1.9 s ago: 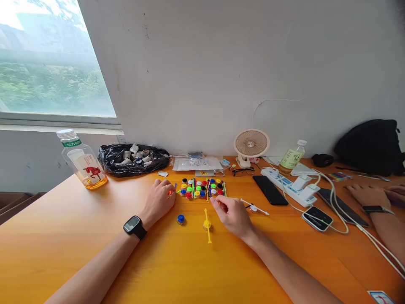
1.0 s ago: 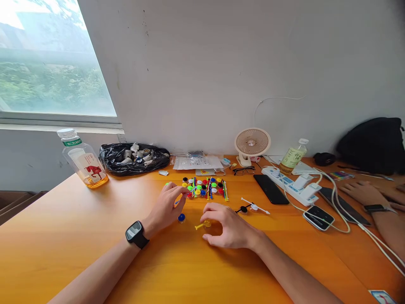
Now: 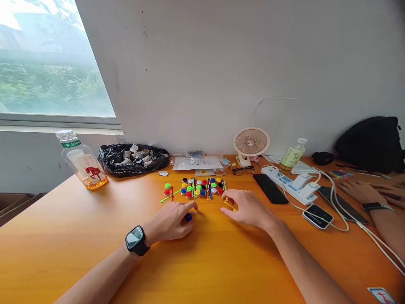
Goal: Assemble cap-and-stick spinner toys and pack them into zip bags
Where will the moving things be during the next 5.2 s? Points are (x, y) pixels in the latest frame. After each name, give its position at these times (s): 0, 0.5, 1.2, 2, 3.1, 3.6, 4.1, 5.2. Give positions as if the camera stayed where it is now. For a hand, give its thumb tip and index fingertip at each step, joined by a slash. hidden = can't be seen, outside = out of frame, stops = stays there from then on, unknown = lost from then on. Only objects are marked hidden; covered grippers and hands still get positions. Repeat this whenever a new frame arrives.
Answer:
yellow cap-and-stick spinner: (231, 204) hidden hidden hidden hidden (255, 206) stops
blue cap: (188, 217) (203, 218) (204, 218) (205, 220) (204, 219) (205, 221) (207, 221) (214, 221)
blue stick: (194, 212) (203, 212) (201, 215) (205, 219) (204, 218) (204, 220) (207, 220) (213, 227)
left hand: (188, 221)/(197, 212) (203, 224)/(206, 216) (203, 216)/(208, 218) (204, 224)/(206, 225) (176, 186)/(178, 181) (204, 224)/(207, 222) (196, 206)/(199, 202) (172, 187)/(172, 186)
right hand: (224, 210)/(225, 205) (207, 213)/(208, 213) (207, 215)/(209, 211) (209, 218)/(209, 212) (227, 191)/(231, 206) (208, 219)/(206, 219) (215, 203)/(217, 212) (212, 224)/(210, 228)

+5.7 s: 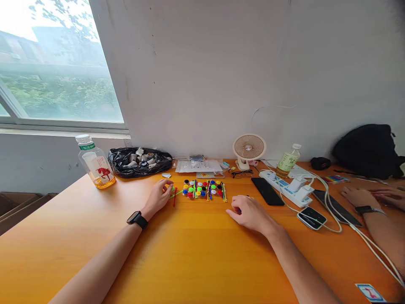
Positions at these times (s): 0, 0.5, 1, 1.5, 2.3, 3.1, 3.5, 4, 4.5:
red cap: hidden hidden (171, 194) (243, 247) (213, 224) (206, 221) stops
red stick: (175, 197) (175, 197) (175, 197) (175, 197) hidden (172, 195) (179, 188) (200, 214) (203, 217)
left hand: (173, 185)/(173, 186) (173, 187)/(167, 188) (178, 192)/(179, 186) (200, 222)/(206, 224) (177, 194)/(176, 195) (174, 194)/(175, 193) (177, 192)/(178, 193) (205, 216)/(207, 218) (206, 221)/(209, 222)
right hand: (229, 210)/(240, 216) (227, 200)/(235, 209) (224, 204)/(231, 213) (210, 217)/(217, 223) (214, 231)/(214, 227) (207, 227)/(207, 225) (207, 225)/(206, 223) (208, 212)/(209, 211) (208, 216)/(209, 212)

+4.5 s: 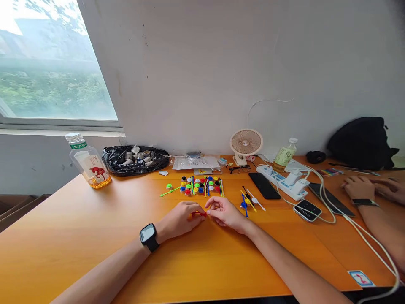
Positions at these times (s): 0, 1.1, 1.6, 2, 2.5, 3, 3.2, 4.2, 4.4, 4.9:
green cap: (169, 186) (169, 186) (169, 186) (169, 186) (169, 186) (169, 186) (169, 186) (177, 204) (179, 208) (188, 214)
green stick: (170, 192) (170, 192) (170, 192) (171, 191) (173, 191) (173, 193) (167, 185) (178, 199) (181, 202) (184, 212)
left hand: (203, 217)/(206, 219) (204, 222)/(203, 221) (195, 203)/(197, 201) (174, 186)/(175, 185) (171, 190)/(168, 192) (168, 193)/(166, 196) (168, 185)/(171, 184) (178, 197)/(167, 202) (184, 201)/(174, 206) (191, 207)/(188, 214)
right hand: (205, 213)/(207, 208) (204, 214)/(205, 216) (211, 198)/(207, 201) (218, 190)/(217, 199) (215, 193)/(215, 202) (213, 196)/(214, 205) (215, 194)/(214, 204) (210, 199)/(211, 204) (209, 205)/(209, 204) (210, 203)/(209, 204)

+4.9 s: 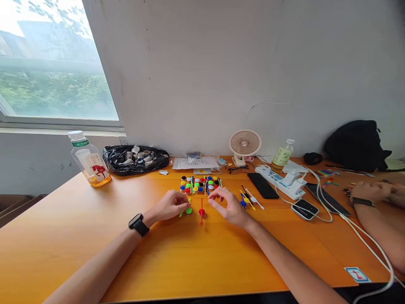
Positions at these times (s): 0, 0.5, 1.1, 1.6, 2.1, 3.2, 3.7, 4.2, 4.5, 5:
red cap: (202, 213) (205, 211) (237, 200) stops
red stick: (202, 212) (207, 211) (234, 199) stops
green cap: (189, 211) (198, 209) stops
green stick: (185, 208) (194, 208) (192, 200) (197, 206) (200, 209) stops
left hand: (191, 204)/(188, 212) (198, 210)/(199, 210) (197, 203)/(194, 197) (199, 208)/(201, 208) (198, 212)/(200, 212) (191, 193)/(192, 187) (179, 182)/(183, 191) (182, 184)/(184, 188) (184, 186)/(186, 189) (175, 180)/(174, 174)
right hand: (210, 200)/(209, 201) (207, 214)/(204, 213) (233, 198)/(229, 194) (203, 204)/(204, 207) (204, 207)/(205, 211) (216, 187)/(214, 199) (227, 237)/(213, 230) (191, 271)/(175, 265) (231, 167)/(226, 169) (240, 176)/(238, 179)

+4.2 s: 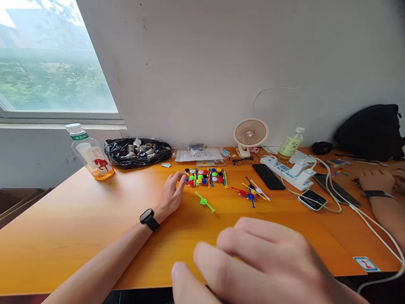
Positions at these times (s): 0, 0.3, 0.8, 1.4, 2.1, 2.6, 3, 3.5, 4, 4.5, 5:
clear zip bag: hidden hidden hidden (179, 149) (199, 187) (203, 185) (202, 191) (201, 183) (200, 188) (197, 182) (191, 203)
left hand: (186, 178)/(188, 181) (188, 179)/(190, 183) (178, 174)/(178, 168) (172, 152)/(176, 147) (188, 171)/(188, 171) (186, 173)/(186, 186) (202, 190)/(195, 185) (199, 197)/(195, 190) (195, 185)/(193, 181) (167, 161)/(183, 178) (192, 220)/(202, 188)
right hand: (199, 272)/(182, 265) (237, 159)/(231, 161) (245, 168)/(244, 171) (243, 168)/(240, 171) (207, 181)/(206, 174) (214, 180)/(217, 179) (208, 185)/(209, 183) (213, 180)/(214, 180) (209, 185)/(211, 186) (209, 186)/(213, 185) (200, 200)/(205, 205)

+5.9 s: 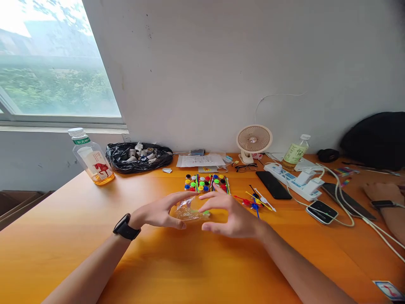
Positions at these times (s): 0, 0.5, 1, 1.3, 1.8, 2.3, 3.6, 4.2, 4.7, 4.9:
yellow cap-and-stick spinner: (258, 201) (259, 196) (261, 191) (244, 173) hidden hidden hidden hidden hidden hidden
blue cap: (256, 206) (256, 206) (256, 206) (256, 206) (256, 206) (256, 206) (257, 215) (218, 202) (193, 215) (193, 215)
blue stick: (256, 207) (256, 207) (256, 207) (256, 207) (256, 207) (256, 207) (256, 216) (218, 202) (194, 216) (193, 216)
red cap: (247, 203) (247, 203) (247, 203) (247, 203) (242, 199) (240, 198) (183, 213) (183, 215) hidden hidden
red stick: (246, 202) (246, 202) (246, 202) (246, 202) (246, 202) (239, 197) (185, 214) (186, 216) hidden hidden
clear zip bag: (190, 210) (192, 206) (193, 206) (196, 207) (192, 208) (196, 206) (198, 211) stops
left hand: (187, 228)/(197, 193) (190, 221)/(197, 190) (192, 221)/(198, 187) (196, 219)/(199, 184) (197, 219)/(199, 185) (197, 220)/(201, 187) (194, 222)/(204, 193) (196, 224)/(206, 193) (193, 225)/(208, 195) (190, 224)/(208, 194)
right hand: (206, 222)/(200, 213) (250, 193)/(245, 191) (255, 179)/(253, 178) (258, 175)/(256, 170) (205, 196)/(198, 198) (245, 197)/(246, 198) (262, 215)/(261, 211) (226, 205)/(224, 207) (212, 199)/(217, 204) (248, 186)/(252, 186)

